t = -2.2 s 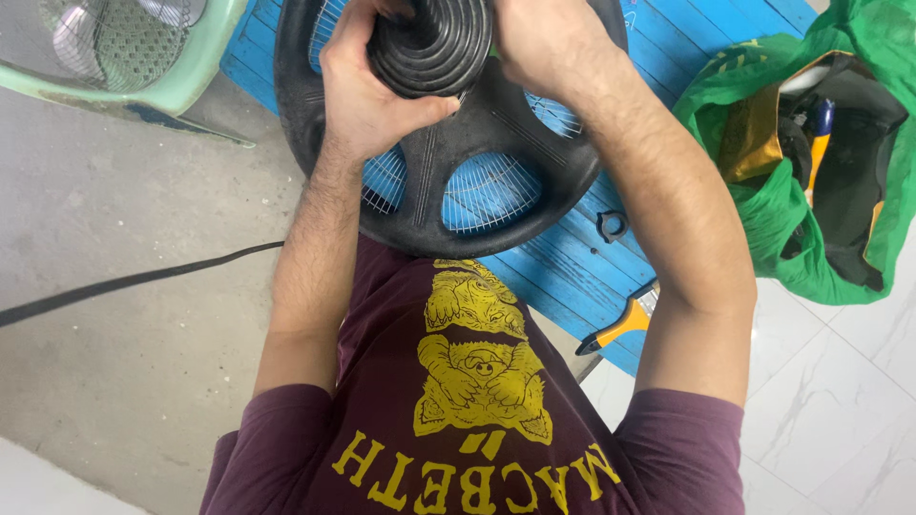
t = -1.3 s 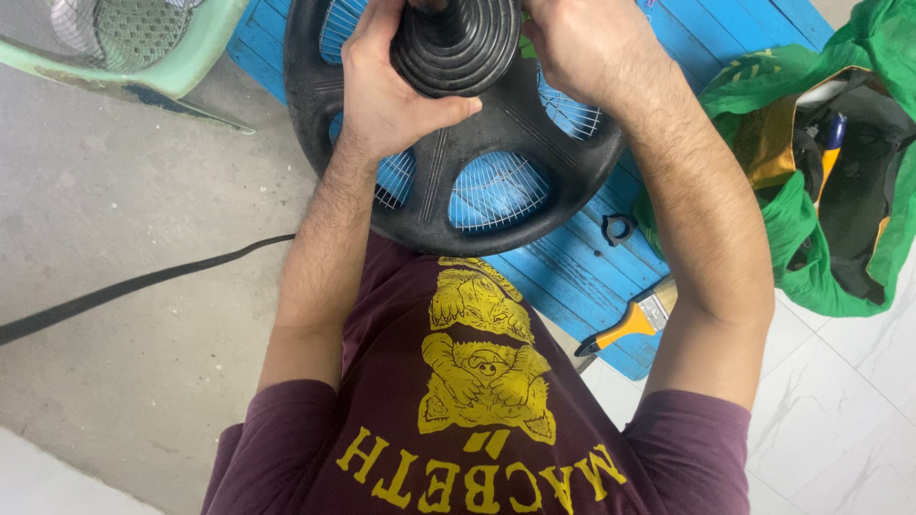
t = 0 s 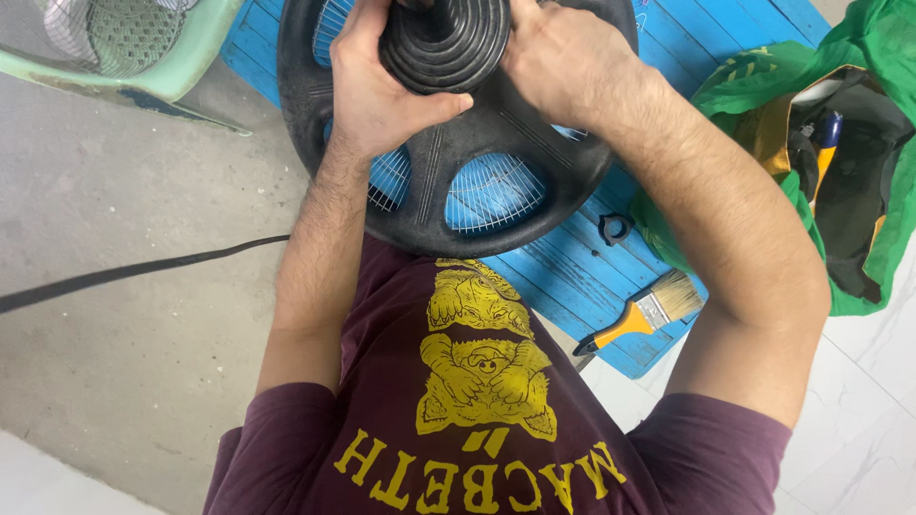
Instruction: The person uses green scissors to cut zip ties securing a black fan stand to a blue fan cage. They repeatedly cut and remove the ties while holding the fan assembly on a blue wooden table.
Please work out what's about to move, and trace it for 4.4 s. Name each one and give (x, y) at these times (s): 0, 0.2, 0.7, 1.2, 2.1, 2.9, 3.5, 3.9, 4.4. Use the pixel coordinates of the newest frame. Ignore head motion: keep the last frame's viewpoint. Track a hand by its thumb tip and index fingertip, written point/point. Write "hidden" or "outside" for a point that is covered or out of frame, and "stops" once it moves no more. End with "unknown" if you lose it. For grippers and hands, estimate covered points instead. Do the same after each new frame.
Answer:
left hand: (462, 95)/(417, 4) (462, 93)/(417, 2) (464, 92)/outside (461, 79)/outside (459, 88)/outside stops
right hand: (534, 71)/(530, 55) (531, 75)/(526, 62) (500, 81)/(523, 56) (495, 70)/(515, 35) (509, 82)/(527, 56) (502, 90)/(519, 88) (528, 59)/(540, 47) (481, 97)/(500, 63) (471, 35)/outside

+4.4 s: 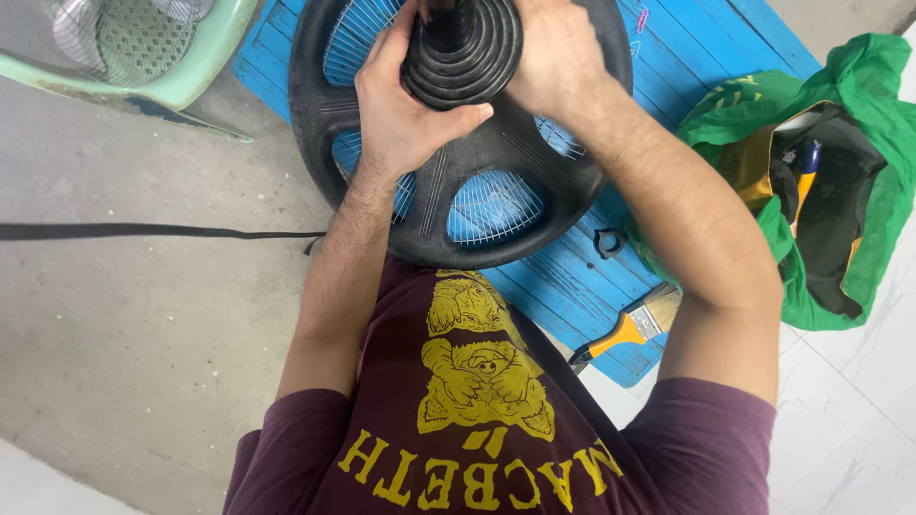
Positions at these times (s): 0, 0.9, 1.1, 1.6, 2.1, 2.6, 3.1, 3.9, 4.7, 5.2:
right hand: (487, 54)/(499, 5) (538, 108)/(527, 93) (519, 108)/(528, 84) (507, 71)/(528, 8) (546, 100)/(521, 67) (505, 101)/(511, 85) (517, 61)/(517, 14) (519, 105)/(529, 96) (517, 92)/(545, 78) (539, 94)/(550, 85)

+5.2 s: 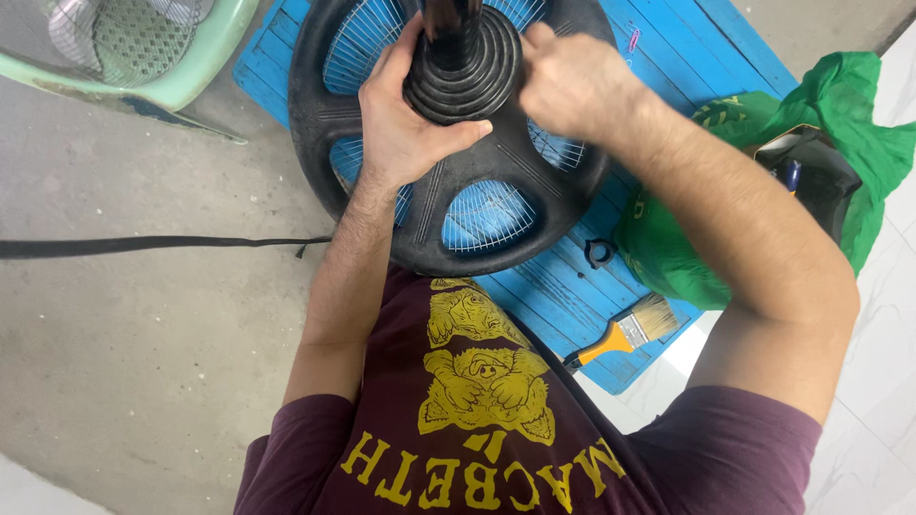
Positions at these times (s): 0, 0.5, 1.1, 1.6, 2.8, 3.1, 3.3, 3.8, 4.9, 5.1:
right hand: (542, 101)/(553, 92) (535, 115)/(536, 97) (519, 103)/(523, 90) (523, 86)/(547, 80) (553, 106)/(530, 97) (542, 104)/(545, 90) (530, 108)/(547, 84) (527, 96)/(540, 79) (539, 123)/(540, 116) (521, 117)/(525, 114)

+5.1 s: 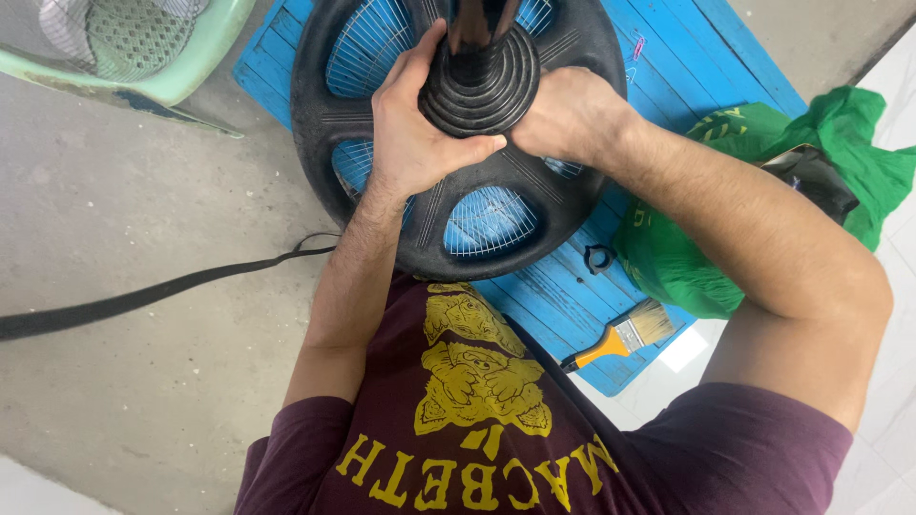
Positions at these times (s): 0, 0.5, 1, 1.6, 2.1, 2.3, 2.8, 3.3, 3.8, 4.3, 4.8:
green scissors: hidden hidden hidden hidden hidden hidden (553, 101) (517, 142) hidden hidden hidden
left hand: (496, 137)/(440, 20) (495, 136)/(440, 21) (496, 133)/(440, 19) (496, 135)/(439, 20) (497, 135)/(440, 21) (497, 136)/(441, 22) (498, 135)/(441, 22) (496, 136)/(441, 20) (495, 136)/(440, 20) (490, 142)/(448, 29) (483, 146)/(470, 35)
right hand: (531, 121)/(535, 118) (519, 113)/(533, 99) (537, 103)/(523, 79) (516, 124)/(518, 119) (542, 126)/(557, 48) (544, 106)/(540, 69) (569, 102)/(561, 82) (548, 151)/(538, 141) (521, 150)/(513, 137) (501, 161)/(509, 154) (492, 170)/(493, 162)

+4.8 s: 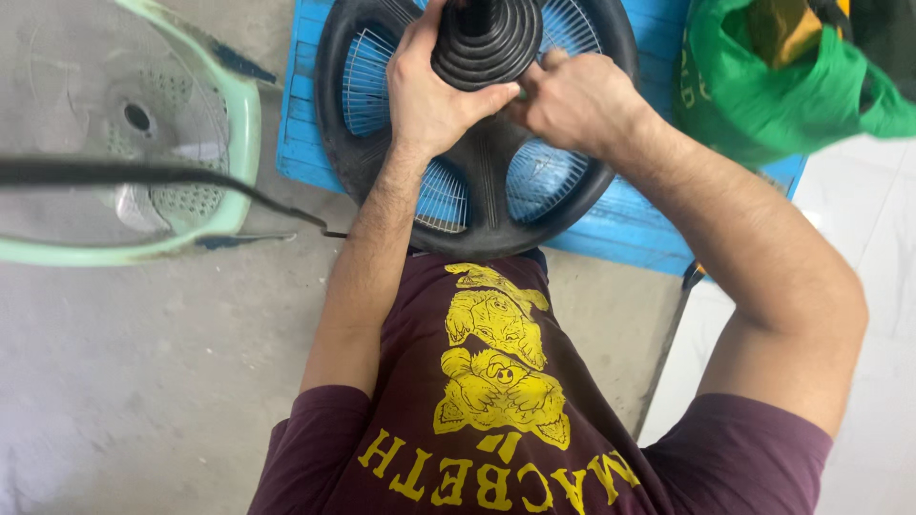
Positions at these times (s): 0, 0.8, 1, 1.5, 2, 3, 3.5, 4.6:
black fan stand with round base: (479, 86) (445, 86) (441, 87) (438, 78) (443, 67) (440, 57) (437, 61) (435, 64)
green scissors: hidden hidden hidden hidden (490, 105) (505, 96) (525, 134) (490, 112)
left hand: (509, 89)/outside (478, 78)/(442, 15) (474, 80)/(443, 18) (481, 74)/(470, 40) (489, 59)/(473, 17) (498, 65)/(486, 17) (496, 71)/(480, 12) (493, 74)/(482, 12)
right hand: (530, 110)/(529, 104) (463, 122)/(477, 117) (439, 116)/(460, 116) (518, 103)/(532, 119) (497, 110)/(513, 109) (513, 112)/(520, 99) (547, 109)/(547, 96) (503, 118)/(505, 105)

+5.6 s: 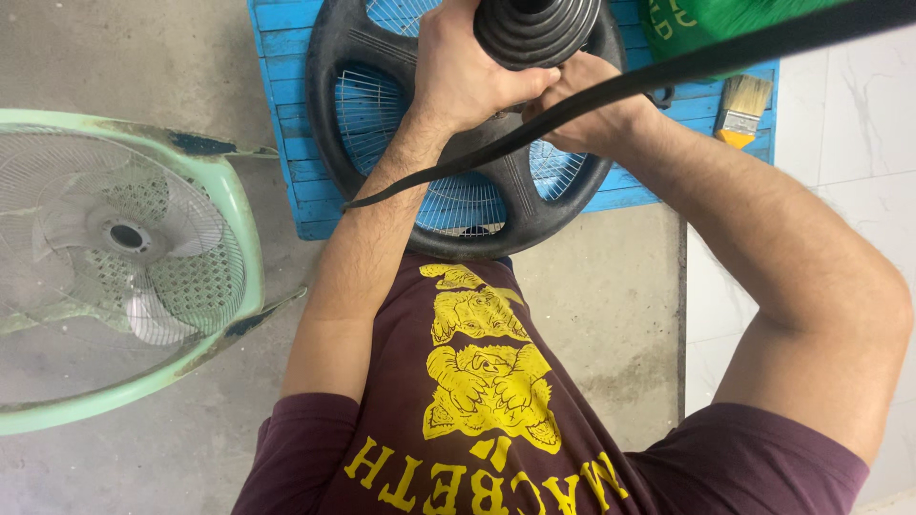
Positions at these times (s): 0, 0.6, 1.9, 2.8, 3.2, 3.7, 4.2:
left hand: (549, 71)/(523, 1) (555, 80)/outside (555, 82)/outside (555, 86)/outside (558, 88)/outside (561, 88)/outside (554, 85)/outside
right hand: (538, 101)/(561, 113) (544, 98)/(557, 107) (544, 95)/(536, 73) (549, 104)/(556, 107) (549, 98)/(543, 74) (557, 116)/(552, 111) (553, 117)/(564, 116)

